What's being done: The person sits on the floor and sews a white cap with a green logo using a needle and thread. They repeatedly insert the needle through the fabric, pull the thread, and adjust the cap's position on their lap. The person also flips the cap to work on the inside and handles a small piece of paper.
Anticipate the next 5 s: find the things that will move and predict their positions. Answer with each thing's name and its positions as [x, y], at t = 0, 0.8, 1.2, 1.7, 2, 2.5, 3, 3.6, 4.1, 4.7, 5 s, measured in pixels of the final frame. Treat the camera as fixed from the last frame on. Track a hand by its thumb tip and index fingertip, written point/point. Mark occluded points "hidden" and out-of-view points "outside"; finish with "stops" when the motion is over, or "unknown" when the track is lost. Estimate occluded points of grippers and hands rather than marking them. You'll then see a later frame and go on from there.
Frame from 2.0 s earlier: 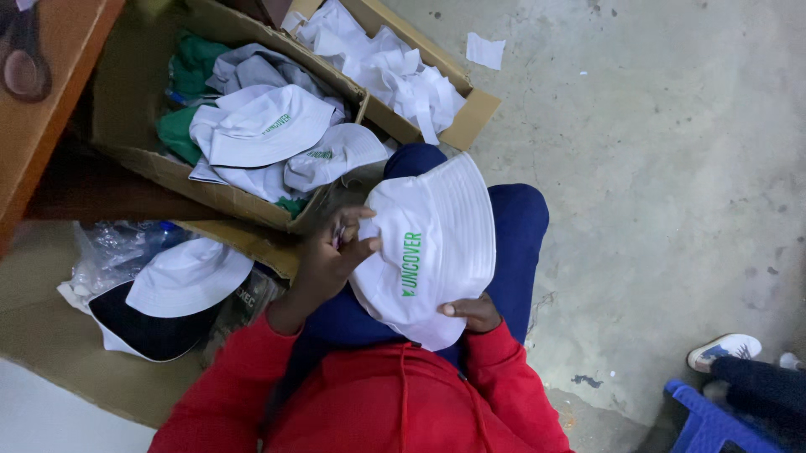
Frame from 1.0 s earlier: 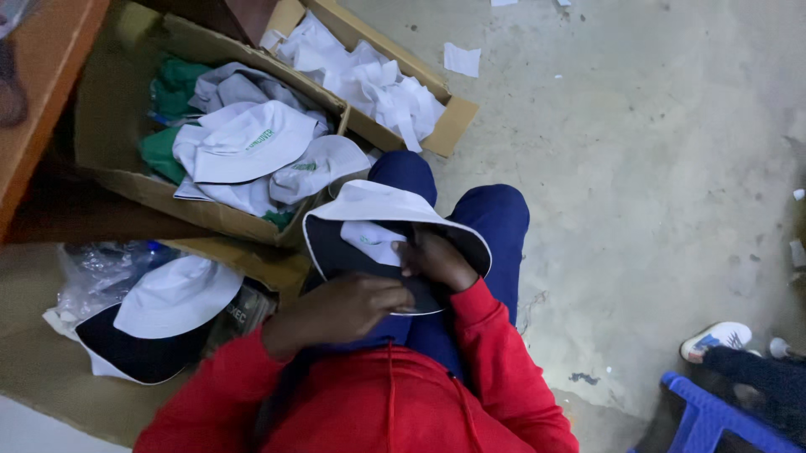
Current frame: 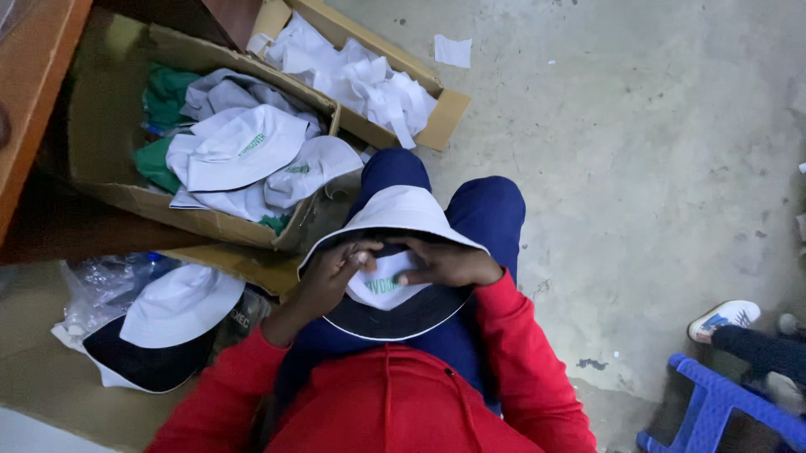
white bucket hat with green logo and black lining: [393, 262] [365, 254] [371, 235] [385, 223] [390, 221] [385, 221] [376, 225] [382, 222] stops
small thread snips: hidden hidden hidden [368, 256] [367, 255] [384, 260] hidden hidden [383, 234] hidden hidden
white embroidery backing paper: [388, 279] [379, 252] [389, 242] [399, 258] [406, 256] [402, 256] [392, 258] [434, 295] [395, 254] [470, 241] [410, 248]
left hand: [368, 269]/[387, 260] [348, 253]/[352, 256] [366, 251]/[366, 259] [383, 265]/[368, 272] [388, 262]/[376, 270] [389, 271]/[378, 272] [385, 269]/[379, 271] [419, 320]/[422, 318] [395, 260]/[385, 242] [397, 256]/[392, 239] [401, 259]/[405, 248]
right hand: [396, 284]/[388, 244] [438, 235]/[434, 227] [391, 266]/[418, 255] [396, 270]/[402, 274] [397, 265]/[399, 271] [388, 259]/[398, 267] [377, 263]/[392, 268] [391, 257]/[398, 264] [388, 257]/[389, 264] [461, 256]/[456, 245] [404, 255]/[398, 242]

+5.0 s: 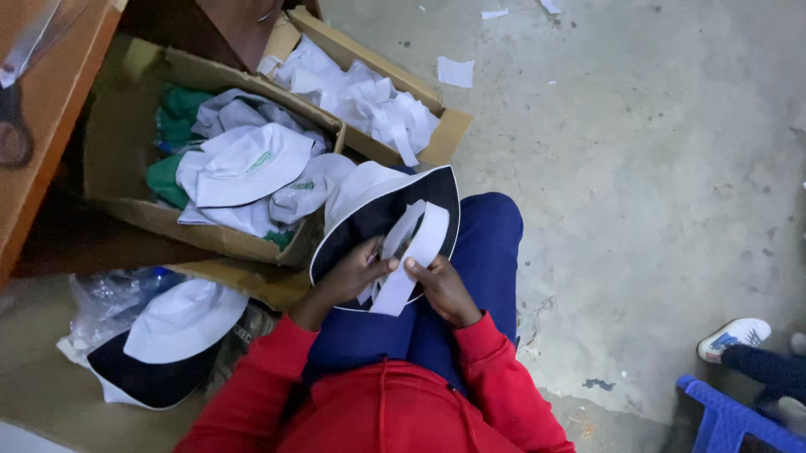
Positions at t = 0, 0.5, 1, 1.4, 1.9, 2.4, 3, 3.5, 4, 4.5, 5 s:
white bucket hat with green logo and black lining: [384, 233] [401, 233] [393, 227] [391, 225] [393, 222] [388, 238] [385, 268] [368, 287] [383, 272] [376, 264] [362, 282]
small thread snips: hidden hidden [356, 128] [366, 181] [384, 269] [376, 257] [372, 270] [368, 283] [398, 240] [387, 250] [386, 274]
white embroidery backing paper: [411, 258] [359, 243] [373, 117] [391, 120] stops
left hand: [401, 268]/[405, 257] [358, 269]/[365, 248] [370, 97]/[360, 97] [338, 95]/[340, 108] [395, 301]/[395, 274] [378, 273]/[381, 270] [391, 302]/[392, 306] [374, 282]/[392, 273] [394, 256]/[412, 241] [395, 264]/[394, 257] [393, 288]/[395, 279]
right hand: [404, 264]/[399, 251] [390, 282]/[382, 266] [390, 277]/[381, 265] [385, 281]/[379, 263] [384, 282]/[389, 270] [382, 278]/[382, 272] [394, 305]/[390, 301] [386, 336]/[365, 329] [396, 319]/[390, 315] [406, 279]/[413, 260] [399, 276]/[396, 271]

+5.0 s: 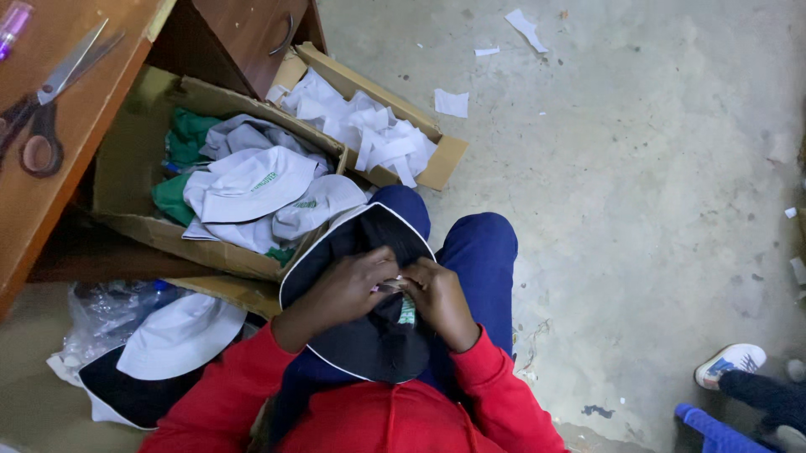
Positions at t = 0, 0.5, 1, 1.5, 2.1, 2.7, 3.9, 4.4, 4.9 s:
white bucket hat with green logo and black lining: [363, 292] [373, 298] [401, 290] [420, 289] [417, 257] [302, 252] [183, 396] stops
white bucket hat with green logo: [256, 185] [256, 185] [256, 185] [256, 185] [256, 185] [256, 185] [340, 189] [422, 247] [421, 284]
small thread snips: [385, 287] [397, 294] [382, 206] [372, 149] [325, 182] [256, 230] [341, 255] [408, 312] [393, 278]
left hand: [392, 300]/[394, 291] [410, 308]/[406, 307] [369, 276]/[358, 280] [366, 114]/[371, 121] [388, 192]/[398, 197] [246, 252]/[267, 245] [336, 271]/[334, 265] [410, 318]/[417, 289] [424, 307]/[401, 275]
right hand: [397, 289]/[395, 284] [406, 304]/[408, 301] [440, 283]/[447, 279] [447, 269]/[449, 270] [434, 256]/[440, 256] [465, 248]/[450, 258] [436, 282]/[406, 256] [441, 285]/[449, 259] [455, 285]/[439, 262]

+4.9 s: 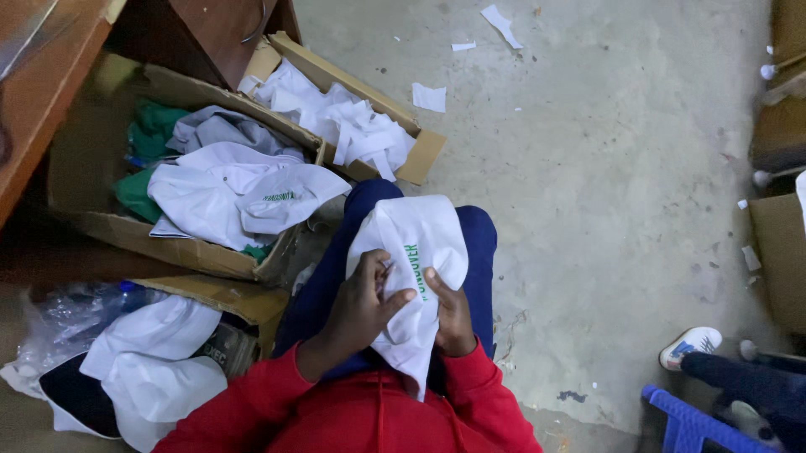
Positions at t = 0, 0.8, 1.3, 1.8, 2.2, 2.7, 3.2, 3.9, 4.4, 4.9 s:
small thread snips: [382, 271] [399, 300] [411, 321] [401, 316] [397, 317] [398, 319] [397, 317] [392, 319] [389, 324] [389, 325]
left hand: [413, 298]/[390, 267] [366, 301]/[358, 255] [402, 341]/[407, 323] [392, 334]/[399, 320] [391, 336]/[397, 318] [390, 335]/[397, 319] [385, 333]/[396, 322] [383, 334]/[391, 318] [377, 338]/[389, 326] [378, 340]/[391, 328]
right hand: [443, 276]/[426, 254] [432, 294]/[438, 264] [433, 296]/[429, 270] [423, 301]/[422, 273] [422, 303]/[418, 277] [420, 303]/[415, 278] [419, 305]/[411, 278] [418, 309]/[413, 279] [415, 317]/[411, 291] [415, 313]/[407, 286]

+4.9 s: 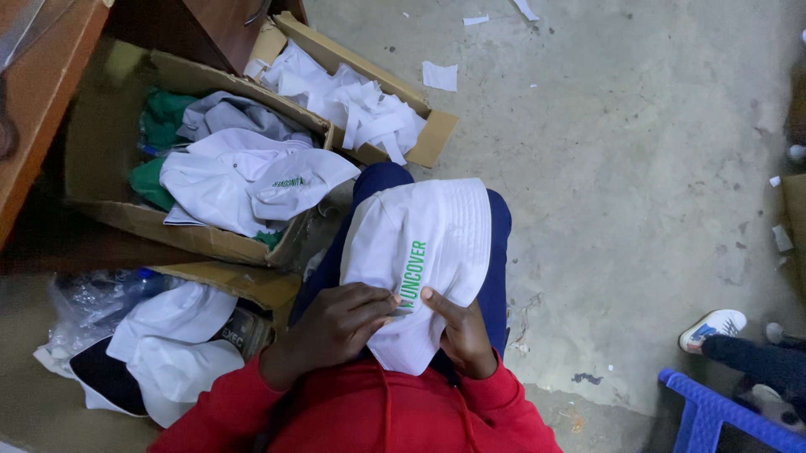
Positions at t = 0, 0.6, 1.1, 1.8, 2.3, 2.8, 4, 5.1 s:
small thread snips: [398, 310] [398, 305] [400, 303] [400, 300] [396, 297] stops
left hand: [387, 324]/[400, 312] [388, 321]/[394, 317] [386, 323]/[393, 317] [389, 320]/[397, 312] [395, 316]/[398, 307] [389, 311]/[396, 308] [385, 306]/[394, 309] [383, 309]/[397, 304]
right hand: [424, 296]/[417, 269] [412, 296]/[418, 265] [416, 302]/[421, 271] [414, 302]/[420, 267] [416, 311]/[425, 276] [417, 313]/[426, 277] [407, 312]/[418, 269] [417, 314]/[424, 274]

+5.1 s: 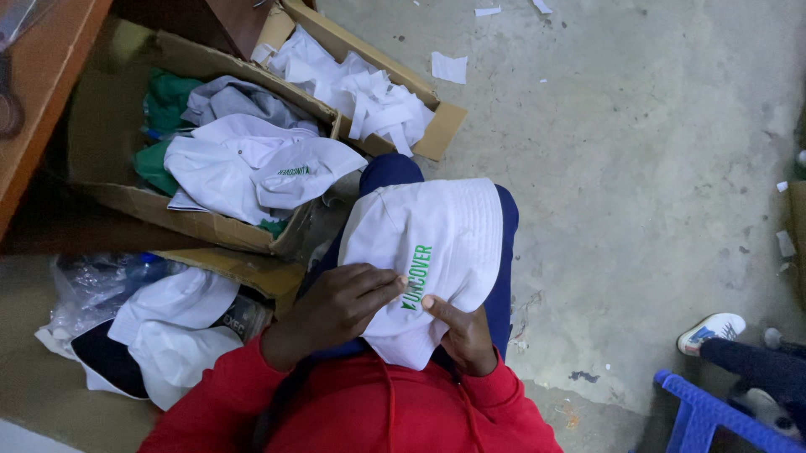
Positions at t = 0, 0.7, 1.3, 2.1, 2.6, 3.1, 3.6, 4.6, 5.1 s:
small thread snips: [405, 284] [406, 284] [408, 282] [412, 279] [396, 298] [391, 298] [394, 294] stops
left hand: [390, 302]/[405, 297] [395, 306]/[409, 300] [389, 302]/[406, 295] [394, 299]/[412, 295] [393, 311]/[394, 307] stops
right hand: [423, 308]/[432, 268] [427, 309]/[435, 271] [430, 309]/[433, 275] [443, 316]/[437, 291] [447, 308]/[439, 289] [449, 300]/[436, 288] [453, 300]/[441, 289] [450, 302]/[436, 292] [438, 297]/[419, 289]

